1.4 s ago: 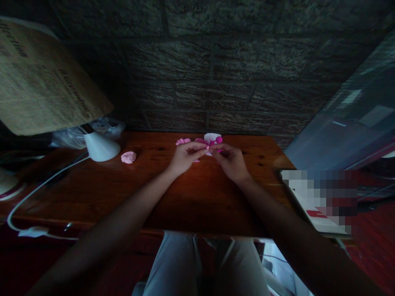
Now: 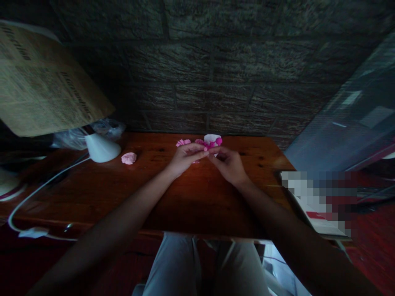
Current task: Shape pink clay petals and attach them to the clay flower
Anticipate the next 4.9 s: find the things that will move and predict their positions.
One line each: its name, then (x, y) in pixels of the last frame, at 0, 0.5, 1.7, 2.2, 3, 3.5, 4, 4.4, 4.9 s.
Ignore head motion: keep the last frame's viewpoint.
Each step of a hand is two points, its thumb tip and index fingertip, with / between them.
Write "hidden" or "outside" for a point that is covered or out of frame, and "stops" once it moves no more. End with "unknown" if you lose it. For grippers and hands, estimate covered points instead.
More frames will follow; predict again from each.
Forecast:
small pink clay petal: (206, 150) (206, 149) (204, 168) stops
small pink clay petal: (197, 162) (197, 162) (203, 157) (207, 155) (205, 154) (198, 151) (204, 152) (206, 155) (207, 165)
left hand: (209, 153)/(207, 152) (208, 153)/(207, 151) (203, 160)/(204, 158) (204, 156)/(207, 155) (207, 158)/(208, 156) (197, 151)/(197, 152) (204, 155)/(204, 152) (206, 157)/(206, 155) (209, 165)/(209, 166)
right hand: (206, 154)/(204, 153) (206, 154)/(205, 154) (208, 162)/(203, 161) (207, 157)/(203, 154) (208, 158)/(205, 155) (212, 150)/(209, 148) (208, 153)/(206, 151) (207, 157)/(203, 157) (216, 151)/(213, 151)

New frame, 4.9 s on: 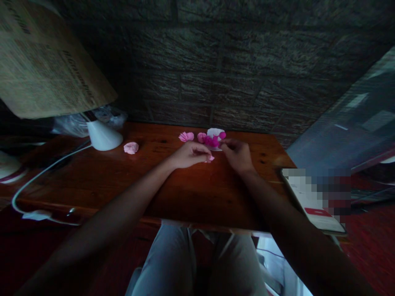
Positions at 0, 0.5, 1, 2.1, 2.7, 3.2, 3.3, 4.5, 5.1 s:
small pink clay petal: (208, 161) (208, 161) (208, 161) (208, 160) (207, 151) (205, 149) stops
small pink clay petal: (211, 158) (198, 144) (199, 151) hidden hidden hidden hidden hidden hidden
left hand: (212, 159)/(212, 159) (199, 147)/(201, 145) (198, 153)/(199, 152) (210, 163)/(209, 162) (206, 153)/(207, 154) (204, 149)/(204, 152) stops
right hand: (219, 145)/(216, 145) (214, 145)/(212, 147) (212, 147)/(210, 150) (211, 150)/(210, 148) (211, 147)/(212, 151) (213, 146)/(211, 144) (213, 146)/(211, 145) stops

